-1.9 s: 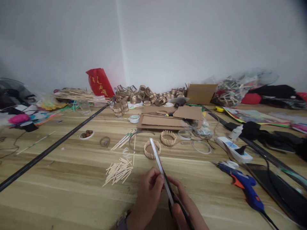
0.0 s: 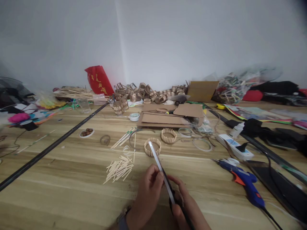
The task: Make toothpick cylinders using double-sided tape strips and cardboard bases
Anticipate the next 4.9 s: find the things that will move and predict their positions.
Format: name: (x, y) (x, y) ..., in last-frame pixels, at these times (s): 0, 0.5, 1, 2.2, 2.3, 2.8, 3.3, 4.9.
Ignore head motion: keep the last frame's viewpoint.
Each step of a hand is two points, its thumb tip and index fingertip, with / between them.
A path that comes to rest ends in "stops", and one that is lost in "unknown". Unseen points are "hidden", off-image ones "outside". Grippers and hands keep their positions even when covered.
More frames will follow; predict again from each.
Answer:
cardboard strip with white double-sided tape: (163, 174) (163, 174) (162, 177) (165, 178) (164, 180) (164, 181) (165, 182) (165, 185)
left hand: (162, 171)/(161, 180) (163, 174)/(163, 182) (160, 169)/(158, 180) (161, 170)/(161, 181) (160, 168)/(159, 179) (159, 168)/(158, 179) (160, 170)/(159, 180) (160, 165)/(158, 175)

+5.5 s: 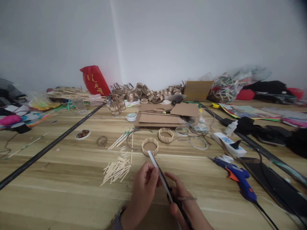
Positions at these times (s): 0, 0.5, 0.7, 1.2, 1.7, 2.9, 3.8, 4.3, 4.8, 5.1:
cardboard strip with white double-sided tape: (165, 184) (166, 185) (165, 185) (167, 189) (168, 190) (166, 194) (167, 195) (166, 196) (170, 196) (170, 197)
left hand: (159, 166)/(157, 177) (160, 168)/(158, 178) (160, 168)/(158, 178) (163, 170)/(160, 180) (164, 171)/(161, 180) (158, 169)/(156, 179) (159, 169)/(158, 178) (155, 165)/(154, 174) (158, 166)/(157, 175) (158, 166)/(158, 176)

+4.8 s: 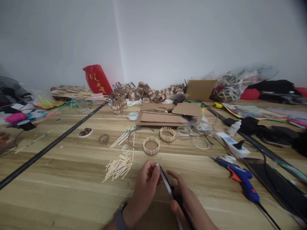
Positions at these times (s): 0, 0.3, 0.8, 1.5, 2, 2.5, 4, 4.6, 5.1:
black scissors: (175, 195) (175, 195) (176, 197) (185, 180) (185, 187) (186, 187) (186, 189) (191, 186) (186, 174)
cardboard strip with white double-sided tape: (171, 194) (171, 195) (172, 195) (157, 197) (155, 200) (152, 203) (152, 202) (152, 210) (153, 205)
left hand: (160, 165)/(158, 173) (160, 165)/(159, 174) (163, 168)/(160, 176) (159, 167)/(156, 169) (165, 166)/(165, 174) (167, 166)/(169, 177) (166, 170)/(167, 180) (174, 184)/(172, 190) (158, 167)/(153, 172)
right hand: (166, 198)/(168, 172) (162, 199)/(165, 172) (162, 195)/(167, 171) (174, 174)/(176, 161) (173, 187)/(171, 182) (178, 184)/(174, 188) (178, 189)/(173, 190) (195, 172)/(176, 176) (185, 173)/(183, 161)

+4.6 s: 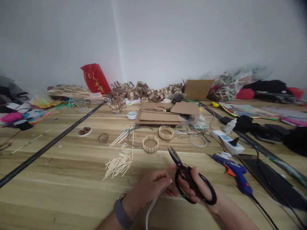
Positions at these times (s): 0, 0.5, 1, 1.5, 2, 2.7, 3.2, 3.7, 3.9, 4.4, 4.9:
black scissors: (189, 180) (185, 171) (188, 172) (188, 172) (188, 172) (188, 172) (188, 172) (188, 172) (188, 172) (188, 172) (183, 172)
cardboard strip with white double-sided tape: (152, 204) (153, 200) (154, 205) (144, 171) (173, 196) (162, 165) (221, 184) (228, 185) (224, 183) (206, 159) (150, 137)
left hand: (173, 179)/(171, 185) (157, 163)/(153, 169) (162, 173)/(158, 180) (150, 154)/(147, 160) (159, 159)/(154, 166) (158, 161)/(158, 167) (162, 163)/(160, 171) (165, 168)/(162, 167) (169, 177)/(164, 171) (170, 185)/(165, 178) (156, 160)/(154, 157)
right hand: (193, 168)/(175, 172) (183, 169)/(181, 159) (164, 182)/(158, 185) (224, 136)/(228, 146) (240, 153)/(232, 153) (164, 165)/(170, 176) (163, 165)/(165, 171) (167, 168)/(171, 177) (174, 174)/(169, 178) (169, 175)/(165, 179) (187, 175)/(185, 170)

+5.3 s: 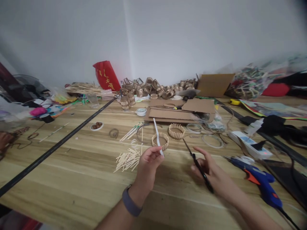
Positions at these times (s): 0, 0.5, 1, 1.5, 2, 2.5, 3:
black scissors: (200, 168) (190, 191) (191, 194) (191, 193) (190, 189) (197, 167) (204, 166)
cardboard strip with white double-sided tape: (158, 137) (158, 140) (155, 145) (154, 144) (154, 143) (198, 141) (201, 144)
left hand: (164, 156)/(161, 149) (170, 161)/(165, 157) (171, 162)/(166, 159) (171, 162)/(165, 156) (170, 162)/(164, 155) (171, 171)/(173, 165) (181, 175)/(181, 174)
right hand: (191, 166)/(192, 151) (177, 189)/(174, 177) (183, 187)/(172, 179) (185, 187)/(173, 183) (177, 182)/(176, 180) (197, 167)/(193, 162) (186, 172)/(186, 178)

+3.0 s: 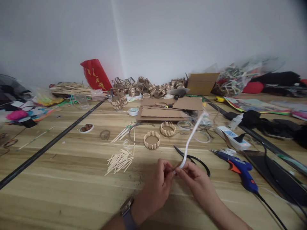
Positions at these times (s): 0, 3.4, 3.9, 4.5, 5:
cardboard strip with white double-sided tape: (189, 140) (185, 154) (185, 155) (181, 163) (182, 151)
left hand: (172, 171)/(172, 170) (169, 170)/(163, 177) (170, 168)/(166, 177) (164, 172)/(165, 174) (154, 169)/(158, 170)

